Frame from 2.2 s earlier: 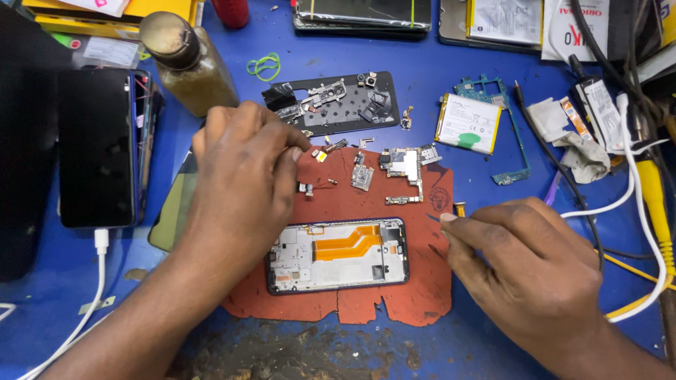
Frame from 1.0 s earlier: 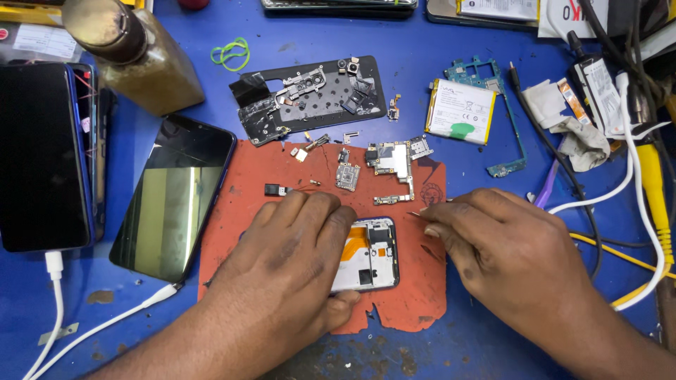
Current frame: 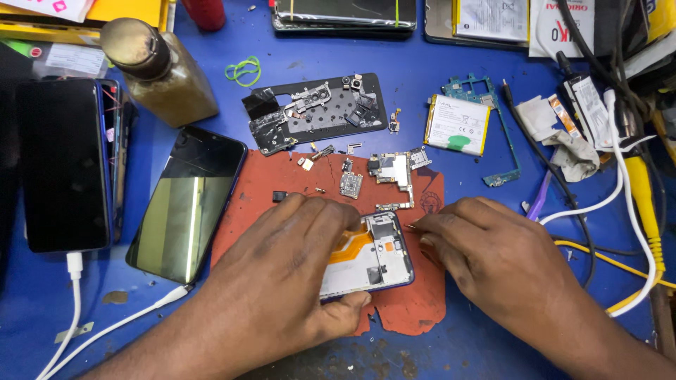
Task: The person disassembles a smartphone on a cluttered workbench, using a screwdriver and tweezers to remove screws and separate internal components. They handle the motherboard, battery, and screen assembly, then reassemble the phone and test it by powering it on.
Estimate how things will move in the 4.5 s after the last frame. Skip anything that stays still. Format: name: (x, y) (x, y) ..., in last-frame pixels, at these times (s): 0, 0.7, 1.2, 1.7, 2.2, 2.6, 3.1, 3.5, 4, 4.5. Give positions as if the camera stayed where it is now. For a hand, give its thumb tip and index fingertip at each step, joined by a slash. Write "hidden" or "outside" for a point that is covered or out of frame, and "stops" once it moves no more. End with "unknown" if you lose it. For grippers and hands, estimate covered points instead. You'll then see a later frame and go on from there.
blue-edged smartphone frame with screen: (340, 256) (327, 241) (359, 264) (365, 269) (361, 268) (356, 263) (337, 268) (339, 273) (350, 262) (336, 268)
thin metal blade: (411, 226) (432, 197) (446, 219) (434, 226) (428, 226) (431, 237) (422, 252) (422, 259) (422, 257) (411, 266)
left hand: (362, 303)/(351, 224) (312, 215)/(363, 199) (346, 240)/(388, 237) (361, 249)/(392, 251) (357, 244)/(392, 245) (360, 252)/(386, 249) (355, 275)/(367, 254) (367, 286)/(370, 266) (350, 284)/(373, 232) (397, 291)/(400, 263)
right hand: (429, 246)/(423, 224) (447, 221)/(446, 189) (454, 225)/(466, 211) (439, 230)/(451, 216) (436, 230)/(449, 220) (438, 241)/(446, 227) (438, 259)/(432, 248) (437, 258)/(441, 249) (441, 270)/(437, 256) (430, 279)/(421, 269)

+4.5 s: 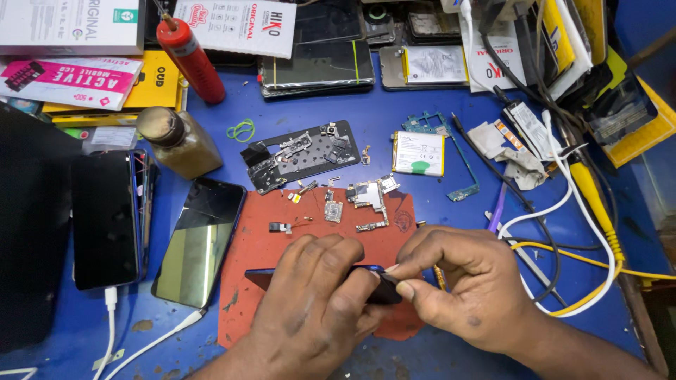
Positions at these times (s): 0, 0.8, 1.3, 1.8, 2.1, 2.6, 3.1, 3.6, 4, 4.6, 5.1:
blue-edged smartphone frame with screen: (323, 283) (323, 287) (325, 282) (326, 278) (325, 280) (326, 282) (324, 290) (329, 301) (330, 301) (347, 282) (328, 278)
thin metal blade: (390, 278) (379, 287) (378, 297) (375, 297) (373, 297) (370, 296) (377, 303) (394, 324) (395, 320) (425, 288) (403, 288)
left hand: (380, 301)/(367, 269) (386, 312)/(356, 279) (390, 308)/(335, 270) (382, 289)/(335, 264) (375, 295)/(333, 274) (392, 303)/(339, 280) (392, 314)/(348, 289) (396, 334)/(351, 322) (395, 330)/(351, 319) (386, 297)/(379, 281) (364, 297)/(367, 281)
right hand: (407, 287)/(398, 278) (399, 298)/(390, 289) (395, 300)/(396, 286) (377, 284)/(385, 282) (379, 291)/(384, 291) (377, 298)/(384, 285) (391, 311)/(392, 295) (409, 333)/(412, 316) (411, 328)/(416, 312) (433, 293)/(440, 282) (417, 293)/(422, 288)

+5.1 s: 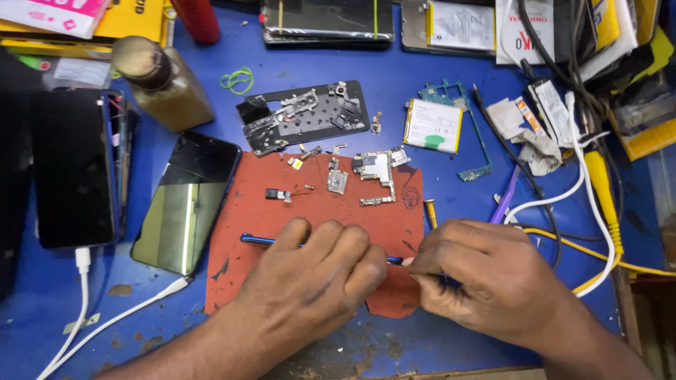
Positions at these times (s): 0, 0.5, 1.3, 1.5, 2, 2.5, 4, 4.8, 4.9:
thin metal blade: (405, 267) (413, 261) (401, 250) (409, 261) (398, 274) (410, 274) (385, 267) stops
left hand: (363, 273)/(368, 257) (367, 276)/(368, 252) (357, 256)/(368, 244) (353, 269)/(368, 248) (356, 282)/(361, 262) (353, 285)/(362, 265) (362, 280)/(350, 257) (357, 281)/(356, 258) (358, 283)/(359, 258)
right hand: (418, 273)/(426, 269) (424, 261)/(434, 256) (412, 262)/(423, 253) (422, 260)/(430, 261) (409, 271)/(415, 270) (420, 277)/(429, 270) (401, 285)/(398, 266) (405, 280)/(393, 266) (407, 280)/(393, 269)

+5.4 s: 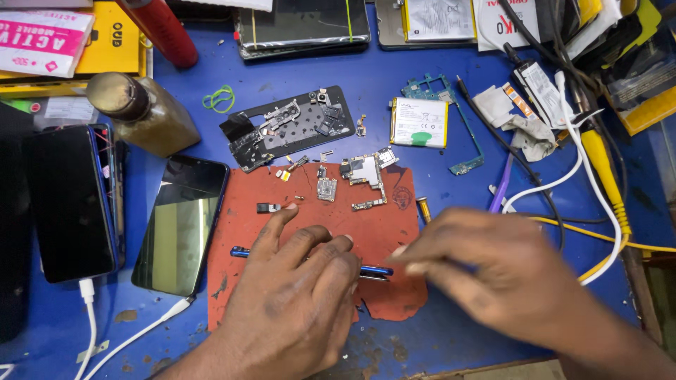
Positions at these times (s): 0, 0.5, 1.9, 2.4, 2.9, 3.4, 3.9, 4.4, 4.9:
blue-edged smartphone frame with screen: (312, 263) (307, 261) (312, 255) (313, 256) (315, 258) (316, 258) (319, 251) (311, 250) (336, 222)
thin metal blade: (395, 263) (558, 152) (470, 251) stops
clear plastic film with blue tab: hidden hidden hidden hidden outside (501, 295) (466, 284) (433, 273) (401, 262)
flat yellow packet: (642, 101) (642, 101) (642, 101) (651, 79) (650, 83) (646, 92) stops
left hand: (349, 293)/(355, 260) (344, 289)/(346, 271) (357, 276)/(353, 262) (356, 278)/(356, 260) (357, 282)/(357, 262) (349, 286)/(358, 259) (347, 280)/(357, 254) (308, 251)/(320, 203) (175, 182)/(217, 142)
right hand: (427, 266)/(413, 255) (570, 166)/(570, 141) outside outside outside (489, 273)/(515, 247) (412, 285)/(373, 254) (338, 262)/(329, 246) (359, 211)/(363, 181)

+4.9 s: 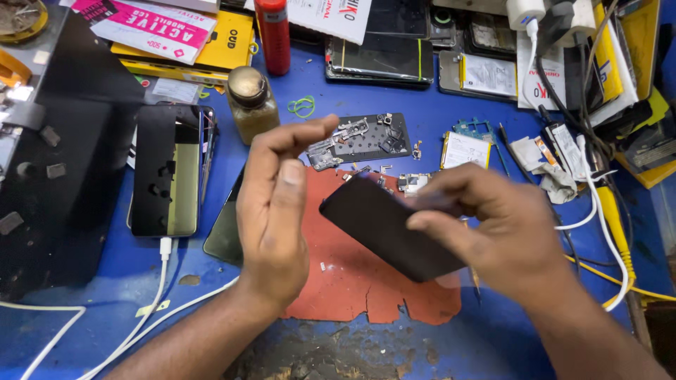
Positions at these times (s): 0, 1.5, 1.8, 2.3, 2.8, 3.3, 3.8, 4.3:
blue-edged smartphone frame with screen: (393, 227) (393, 252) (385, 248) (380, 258) (381, 263) (376, 272) (391, 258) (374, 270)
clear plastic film with blue tab: (449, 269) (430, 224) (428, 219) (420, 237) (404, 251) (435, 225) (472, 194) (518, 155)
left hand: (298, 164)/(323, 141) (361, 219)/(399, 205) (359, 218)/(401, 197) (366, 235)/(409, 221) (375, 231)/(415, 238) (361, 225)/(408, 236) (359, 227)/(427, 225) (370, 229)/(427, 210)
right hand: (417, 220)/(423, 195) (409, 240)/(421, 224) (415, 232)/(421, 210) (411, 248)/(415, 226) (413, 257)/(411, 237) (385, 255)/(386, 241) (426, 225)/(414, 212) (407, 265)/(392, 241)

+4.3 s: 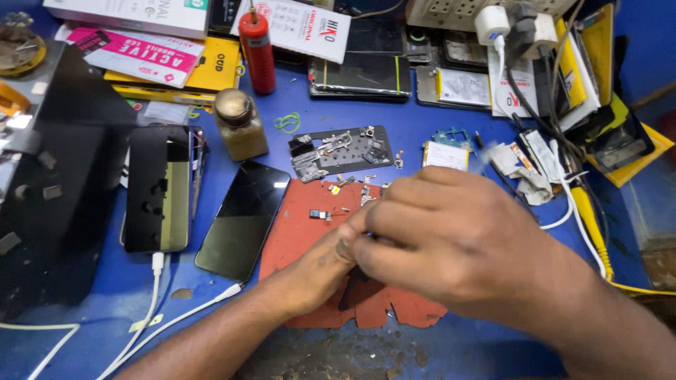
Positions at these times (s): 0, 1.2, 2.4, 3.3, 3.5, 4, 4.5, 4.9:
blue-edged smartphone frame with screen: (359, 277) (381, 269) (386, 258) (390, 280) (383, 272) (385, 270) (379, 267) (371, 262)
clear plastic film with blue tab: (481, 161) (435, 200) (444, 207) (428, 213) (422, 205) (405, 198) (380, 312) (374, 354)
left hand: (351, 236)/(409, 216) (366, 249)/(421, 207) (350, 246)/(410, 210) (386, 317)/(419, 200) (382, 310)/(413, 199) (391, 272)/(399, 196) (379, 267)/(401, 201) (374, 256)/(394, 196)
right hand: (386, 268)/(371, 247) (371, 313)/(377, 312) (364, 306)/(366, 307) (381, 299)/(394, 293) (392, 280)/(399, 277) (392, 305)/(396, 297) (389, 356)/(391, 353) outside

